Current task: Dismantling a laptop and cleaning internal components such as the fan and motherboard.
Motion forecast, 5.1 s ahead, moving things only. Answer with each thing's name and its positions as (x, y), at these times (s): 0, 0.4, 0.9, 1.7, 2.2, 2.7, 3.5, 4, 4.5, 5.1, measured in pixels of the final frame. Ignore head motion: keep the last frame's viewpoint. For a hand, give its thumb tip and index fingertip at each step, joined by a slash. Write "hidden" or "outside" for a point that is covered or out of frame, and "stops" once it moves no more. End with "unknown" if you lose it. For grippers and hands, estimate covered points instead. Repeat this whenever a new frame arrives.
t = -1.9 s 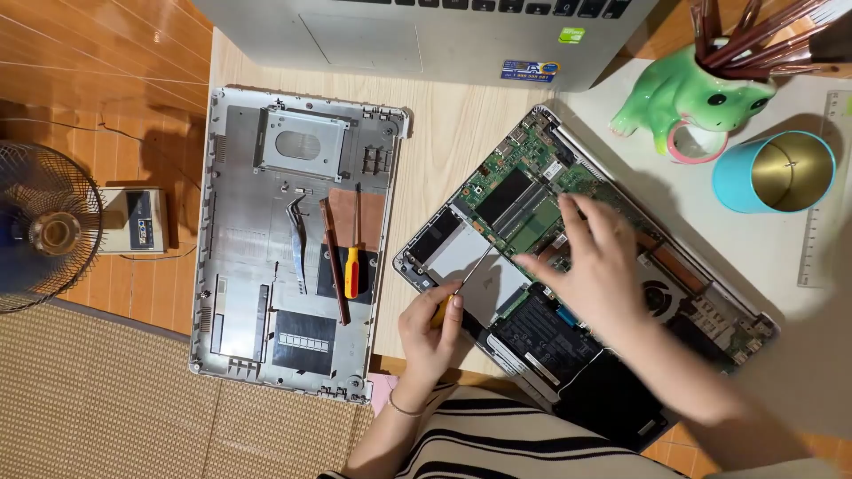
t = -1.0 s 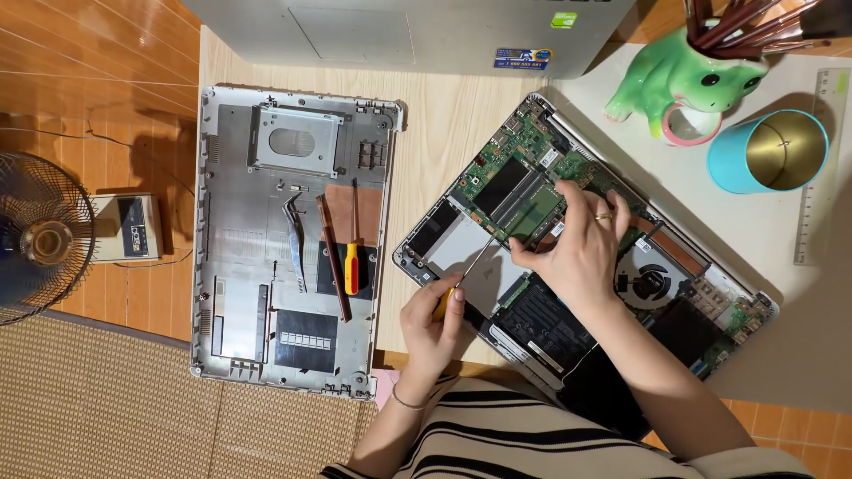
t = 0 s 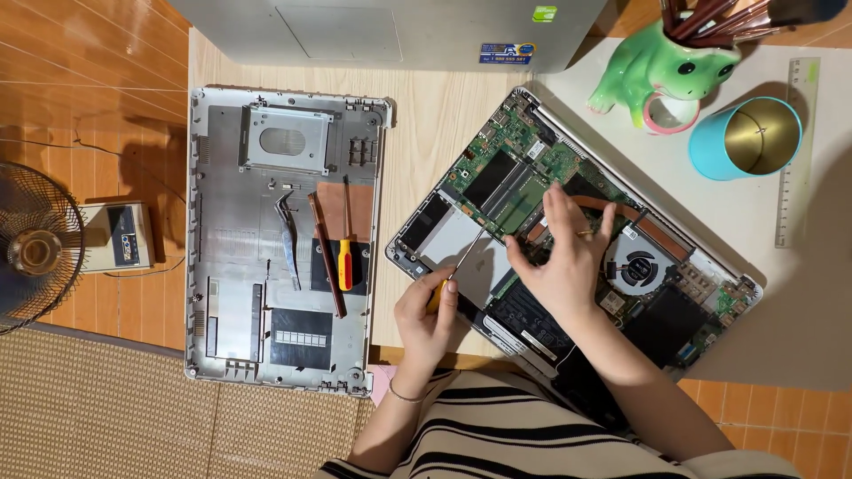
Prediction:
open laptop with exposed motherboard: (575, 257) (581, 279) (594, 279) (551, 264) (560, 277) stops
yellow and blue screwdriver: (451, 273) (413, 215) (430, 268) (386, 306) (428, 222) (475, 129) stops
metal drive caddy: (286, 140) (286, 140) (286, 140) (286, 140) (286, 140) (286, 140) (295, 128) (528, 236) (706, 273) (709, 274)
large fluffy makeup brush: (756, 23) (756, 23) (756, 23) (756, 23) (756, 23) (756, 23) (756, 23) (756, 23) outside (741, 14)
left hand: (452, 283)/(450, 269) (416, 232)/(409, 213) (431, 281)/(424, 260) (392, 314)/(385, 290) (443, 167)/(467, 147) (441, 151)/(452, 125) (349, 145)/(260, 91) (547, 294)/(488, 197) (817, 53)/(807, 4) outside
right hand: (509, 237)/(557, 189) (689, 336)/(762, 308) (741, 325)/(751, 276) (656, 265)/(725, 219) (567, 334)/(582, 290) (613, 311)/(624, 275) (586, 297)/(586, 275) (636, 257)/(553, 202) (804, 280)/(702, 215) (794, 283)/(705, 223)

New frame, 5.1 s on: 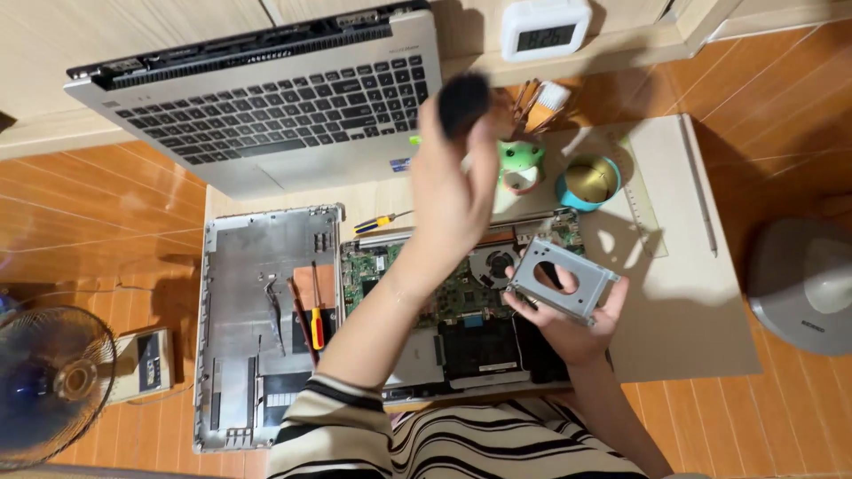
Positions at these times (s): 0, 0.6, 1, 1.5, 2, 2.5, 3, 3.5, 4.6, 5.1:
metal drive caddy: (562, 279) (563, 274) (519, 280) (503, 289) (510, 285) (514, 293) (480, 312) (489, 303) (495, 285) (502, 287)
large fluffy makeup brush: (461, 133) (446, 271) (455, 327) (501, 330) (484, 337) (465, 310) (430, 288) (430, 291) (477, 351) (447, 341)
left hand: (486, 126)/(472, 101) (462, 289)/(423, 249) (474, 350)/(467, 333) (507, 342)/(522, 327) (491, 356)/(494, 352) (473, 308)/(468, 312) (461, 298)/(445, 284) (462, 298)/(442, 278) (488, 348)/(492, 339) (455, 338)/(461, 332)
right hand: (629, 277)/(551, 247) (633, 278)/(554, 238) (584, 277)/(514, 240) (565, 285)/(496, 253) (579, 279)/(512, 249) (574, 297)/(511, 250) (475, 371)/(499, 262) (520, 315)/(495, 274) (546, 274)/(486, 279) (544, 275)/(502, 251)

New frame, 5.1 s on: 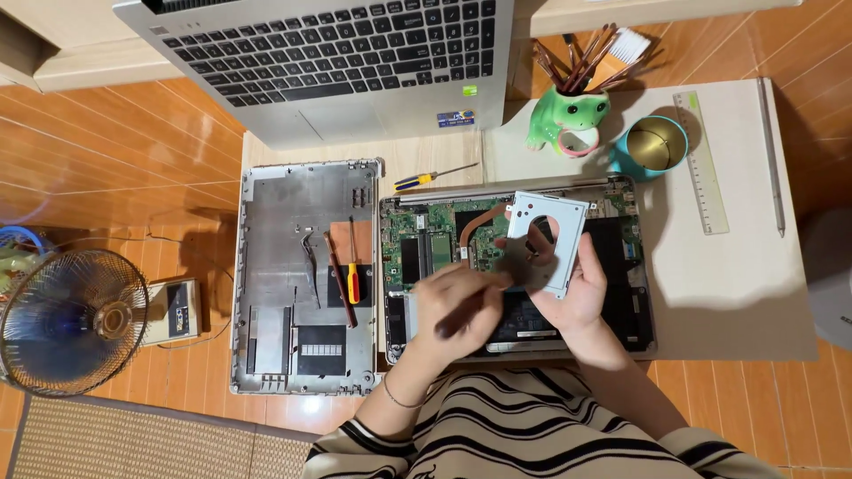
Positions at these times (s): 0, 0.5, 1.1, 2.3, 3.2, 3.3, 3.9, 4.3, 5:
metal drive caddy: (545, 242) (540, 247) (560, 248) (530, 245) (436, 298) stops
large fluffy makeup brush: (485, 293) (496, 267) (547, 109) (581, 42) stops
left hand: (494, 289)/(500, 284) (506, 261)/(510, 251) (540, 174)/(579, 114) (510, 223)/(514, 210) (402, 305)/(395, 274) (404, 303)/(397, 273) (406, 297)/(400, 276) (403, 294)/(397, 274) (408, 302)/(405, 285)
right hand: (589, 234)/(544, 207) (581, 238)/(542, 218) (598, 240)/(555, 213) (546, 286)/(534, 237) (484, 333)/(490, 275) stops

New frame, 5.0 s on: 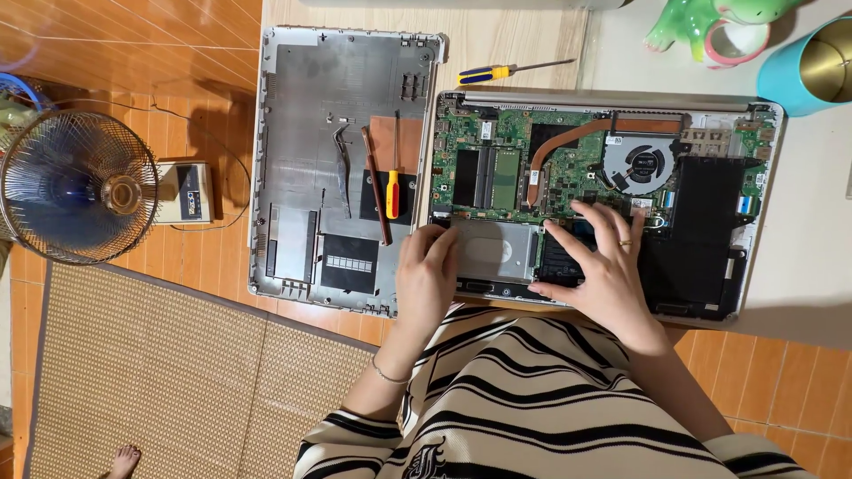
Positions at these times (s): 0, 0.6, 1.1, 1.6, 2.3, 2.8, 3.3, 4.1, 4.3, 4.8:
yellow and red screwdriver: (394, 174) (394, 174) (394, 174) (394, 174) (394, 174) (394, 174) (388, 176) (550, 173) (552, 176) (545, 170)
thin brown brush: (378, 186) (378, 186) (378, 186) (370, 178) (347, 187) (353, 174) (368, 166) stops
left hand: (451, 248)/(451, 229) (492, 277)/(459, 232) (495, 286)/(453, 238) (380, 190)/(372, 177) (349, 192)/(352, 180) (359, 184)/(359, 170) (392, 178)/(381, 168) (505, 170)/(513, 158) stops
right hand: (531, 289)/(547, 226) (512, 304)/(520, 242) (516, 304)/(510, 246) (565, 260)/(585, 214) (829, 128)/outside (764, 168)/(815, 145) (643, 239)/(665, 209) (735, 106)/(823, 41) (742, 47)/outside (727, 34)/outside

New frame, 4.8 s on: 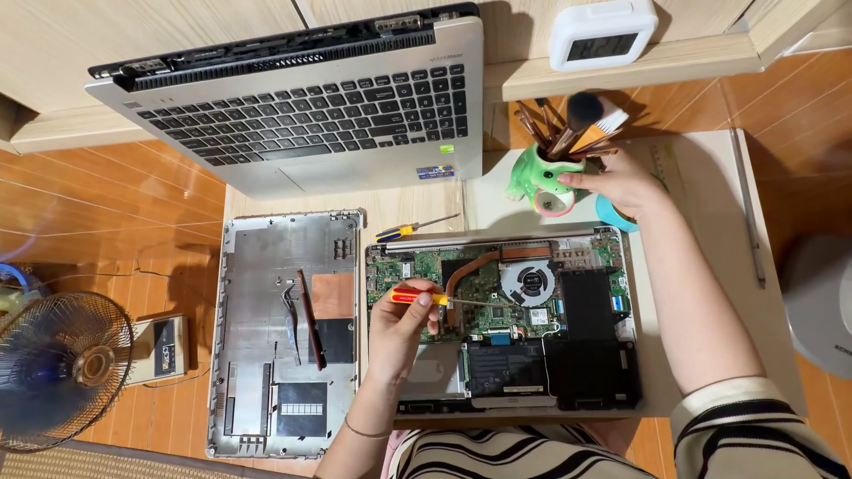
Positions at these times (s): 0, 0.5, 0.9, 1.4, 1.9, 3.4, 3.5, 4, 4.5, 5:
yellow and red screwdriver: (441, 299) (480, 270) (522, 227) (531, 218) (529, 214) (400, 351) (405, 350) (401, 346) (411, 344) (411, 342)
left hand: (425, 296)/(430, 287) (471, 289)/(474, 263) (519, 243)/(512, 227) (534, 231)/(522, 217) (526, 228)/(516, 216) (378, 356)/(393, 347) (385, 354)/(400, 346) (383, 353)/(396, 344) (395, 352)/(408, 343) (396, 352)/(407, 344)
right hand: (562, 181)/(558, 153) (558, 199)/(578, 155) (559, 207)/(574, 180) (560, 206)/(573, 173) (558, 207)/(573, 172) (496, 382)/(490, 363) (488, 392)/(482, 364) (471, 402)/(465, 362) (470, 401)/(466, 363) (478, 399)/(471, 374)

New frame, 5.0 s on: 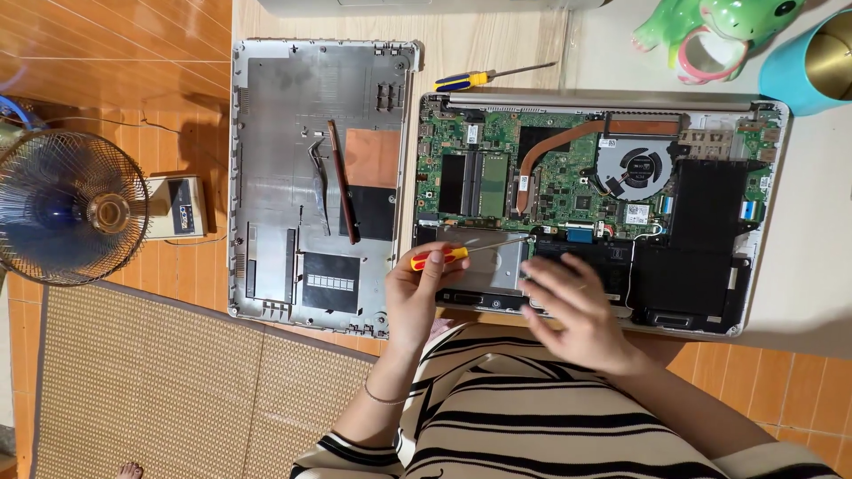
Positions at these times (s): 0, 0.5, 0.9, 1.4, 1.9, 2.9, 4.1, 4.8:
yellow and red screwdriver: (463, 251) (462, 250) (455, 249) (438, 246) (446, 252) (502, 254) hidden hidden
left hand: (435, 253)/(448, 245) (434, 252)/(447, 243) (422, 251)/(438, 242) (403, 249)/(420, 240) (436, 264)/(433, 245) (523, 252)/(504, 250) (549, 243)/(547, 242) (559, 257)/(583, 196)
right hand: (522, 314)/(518, 288) (529, 242)/(536, 231) (536, 241)/(544, 233) (532, 248)/(539, 241) (542, 282)/(543, 270) (509, 305)/(512, 278) (519, 316)/(518, 296) (521, 318)/(526, 303)

